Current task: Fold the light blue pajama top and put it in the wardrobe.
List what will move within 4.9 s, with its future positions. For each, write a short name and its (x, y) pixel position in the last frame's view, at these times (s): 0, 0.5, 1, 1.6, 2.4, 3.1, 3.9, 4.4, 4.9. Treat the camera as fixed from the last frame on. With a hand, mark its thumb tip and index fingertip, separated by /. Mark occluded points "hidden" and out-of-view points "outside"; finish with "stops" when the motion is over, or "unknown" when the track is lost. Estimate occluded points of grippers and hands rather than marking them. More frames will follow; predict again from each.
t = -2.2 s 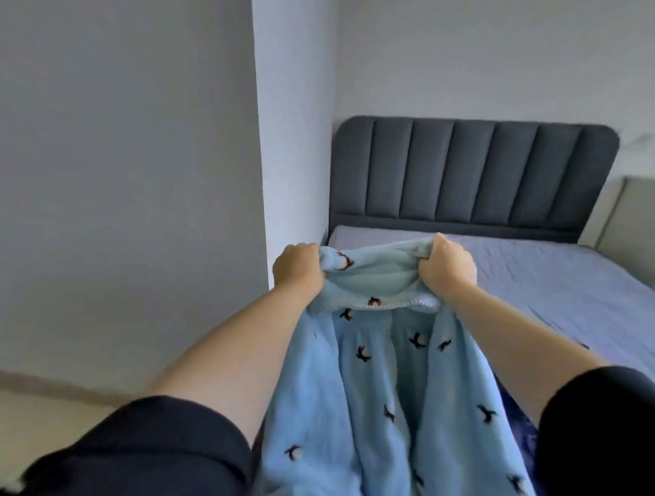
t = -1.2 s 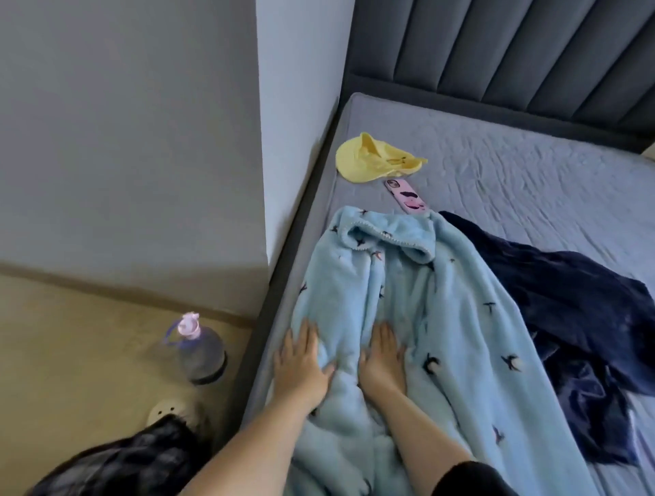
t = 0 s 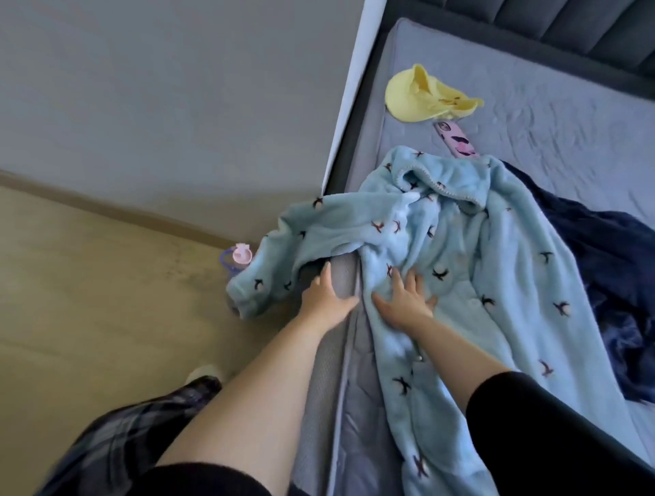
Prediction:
light blue pajama top: (461, 312) (457, 305) (482, 339) (496, 355) (477, 352) (492, 348) (483, 348) (513, 358) (485, 341)
left hand: (356, 293)/(324, 261) (344, 305)/(337, 274) (399, 385)/(393, 379) (354, 400)/(359, 410) (376, 394)/(349, 380) (446, 453)/(460, 430) outside/(494, 432) outside/(520, 446) outside/(510, 441)
right hand: (373, 293)/(395, 267) (375, 292)/(397, 263) (413, 349)/(414, 314) (462, 494)/(448, 423) (485, 418)/(483, 422) (567, 454)/(560, 446) (547, 434)/(553, 416) outside (552, 489)/(530, 426)

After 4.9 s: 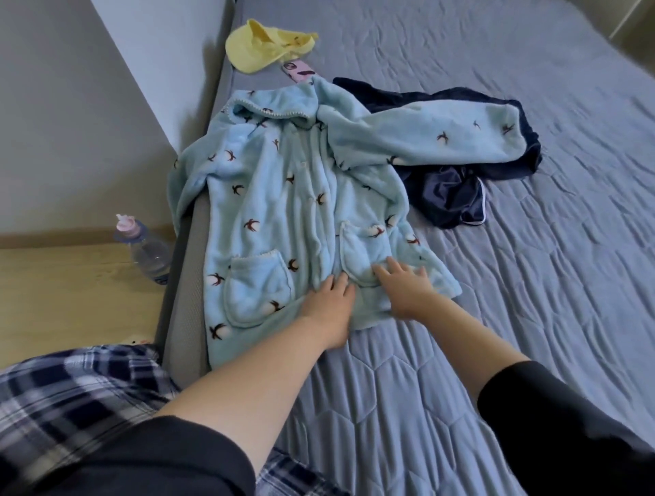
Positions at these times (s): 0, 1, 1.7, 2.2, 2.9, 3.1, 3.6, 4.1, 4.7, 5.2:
light blue pajama top: (312, 213) (315, 228) (314, 228) (314, 227) (309, 227) (312, 228) (312, 227) (309, 232) (307, 226) (307, 217)
left hand: (344, 323)/(352, 280) (276, 296)/(273, 268) (309, 334)/(324, 299) (318, 380)/(331, 342) (280, 283)/(268, 305) (345, 357)/(342, 354) (266, 292)/(255, 266) (219, 291)/(211, 304) (190, 243)/(200, 252) (176, 190)/(198, 187)
right hand: (396, 304)/(377, 268) (312, 287)/(343, 305) (347, 297)/(356, 299) (356, 302)/(370, 303) (348, 321)/(350, 330) (349, 288)/(354, 306) (337, 276)/(341, 285) (310, 262)/(310, 258) (248, 204)/(256, 180) (253, 227)/(265, 201)

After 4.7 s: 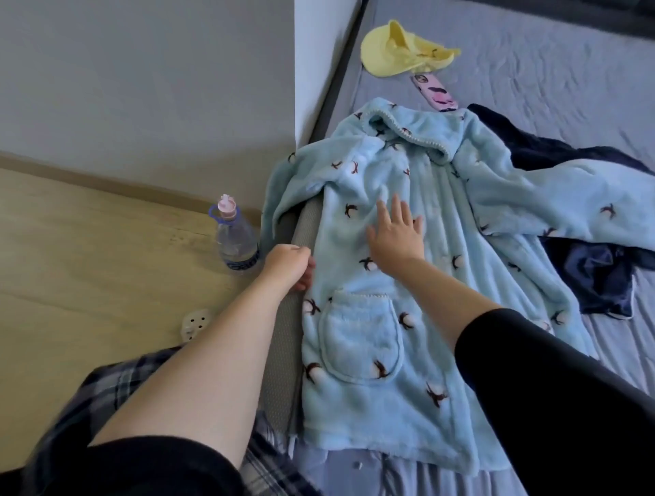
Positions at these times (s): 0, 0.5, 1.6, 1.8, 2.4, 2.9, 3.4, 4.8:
light blue pajama top: (435, 271) (427, 256) (446, 271) (447, 271) (446, 269) (444, 271) (456, 275) (430, 247)
left hand: (302, 251)/(312, 266) (294, 188)/(314, 190) (377, 308)/(403, 304) (378, 308)/(406, 301) (346, 281)/(350, 250) (379, 279)/(374, 267) (434, 268)/(439, 274) (318, 199)/(333, 194)
right hand: (369, 225)/(381, 200) (358, 247)/(374, 220) (492, 205)/(456, 213) (471, 186)/(461, 184) (500, 276)/(497, 273) (459, 285)/(474, 276) (521, 333)/(510, 331) (416, 160)/(415, 171)

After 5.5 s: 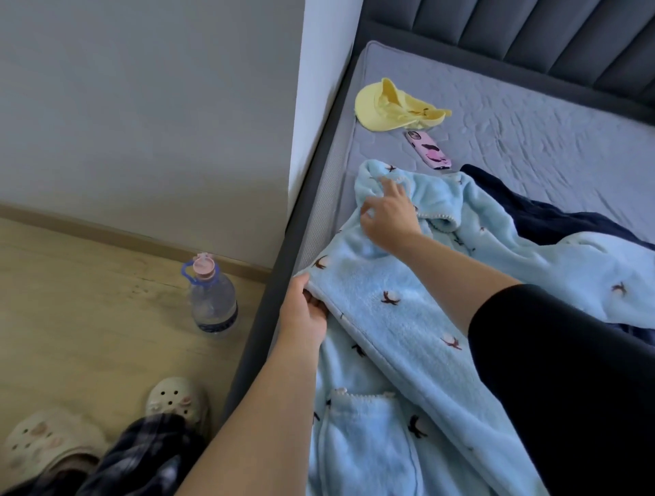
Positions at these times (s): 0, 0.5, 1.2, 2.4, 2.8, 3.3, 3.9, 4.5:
light blue pajama top: (435, 327) (434, 328) (446, 342) (447, 361) (451, 368) (457, 379) (446, 376) (450, 382)
left hand: (313, 272)/(321, 271) (302, 276)/(312, 271) (315, 306)/(301, 292) (469, 406)/(464, 356) (343, 309)/(372, 314) (388, 318)/(380, 300) (385, 357)/(372, 349) (401, 431)/(411, 423)
right hand: (369, 212)/(365, 213) (383, 218)/(388, 202) (347, 315)/(352, 283) (609, 286)/(615, 289) (439, 398)/(416, 372) (457, 323)/(439, 318) (464, 338)/(463, 349) (484, 361)/(465, 364)

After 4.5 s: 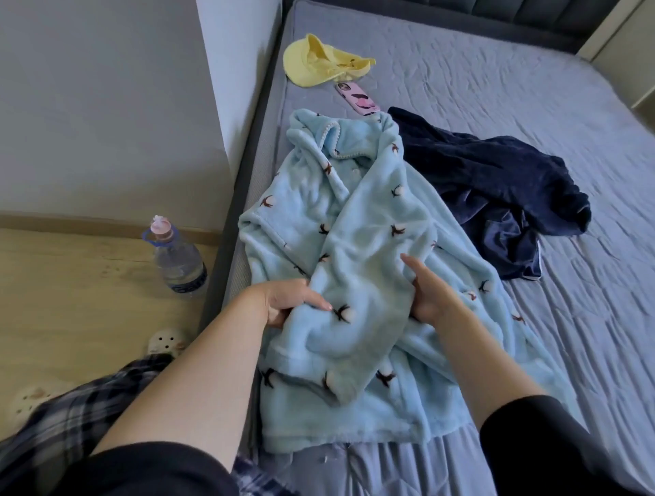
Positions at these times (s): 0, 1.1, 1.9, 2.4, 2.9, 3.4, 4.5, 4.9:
light blue pajama top: (370, 274) (378, 271) (379, 272) (381, 278) (377, 274) (369, 264) (370, 259) (375, 270)
left hand: (331, 311)/(342, 308) (358, 293)/(358, 259) (350, 298)/(344, 261) (320, 306)/(319, 271) (318, 264)/(313, 231) (308, 207)/(299, 181) (307, 220)/(298, 195) (270, 160)/(282, 172)
right hand: (396, 255)/(387, 264) (464, 180)/(443, 187) (379, 261)/(389, 234) (352, 345)/(357, 302) (361, 246)/(366, 243) (342, 145)/(347, 126) (340, 134)/(339, 126) (362, 169)/(352, 161)

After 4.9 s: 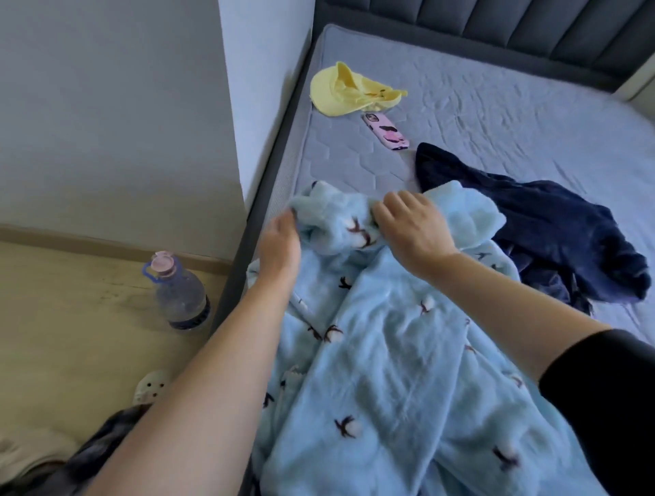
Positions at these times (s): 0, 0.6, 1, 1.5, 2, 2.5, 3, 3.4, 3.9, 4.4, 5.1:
light blue pajama top: (404, 348) (405, 369) (405, 374) (403, 367) (402, 367) (409, 330) (401, 333) (421, 345) (408, 372) (409, 366) (414, 363)
left hand: (289, 207)/(302, 219) (312, 307)/(282, 260) (369, 316)/(363, 275) (349, 309)/(342, 274) (354, 318)/(353, 289) (351, 313)/(369, 285) (358, 296)/(383, 217) (392, 327)/(429, 282) (391, 362)/(381, 311) (321, 341)/(263, 319) (325, 372)/(308, 358)
right hand: (395, 223)/(384, 214) (438, 338)/(420, 298) (423, 341)/(413, 302) (433, 295)/(436, 273) (400, 270)/(383, 241) (403, 202)/(403, 196) (430, 265)/(432, 258) (530, 280)/(522, 259) (498, 333)/(476, 326) (398, 323)/(400, 289) (397, 319)/(401, 287)

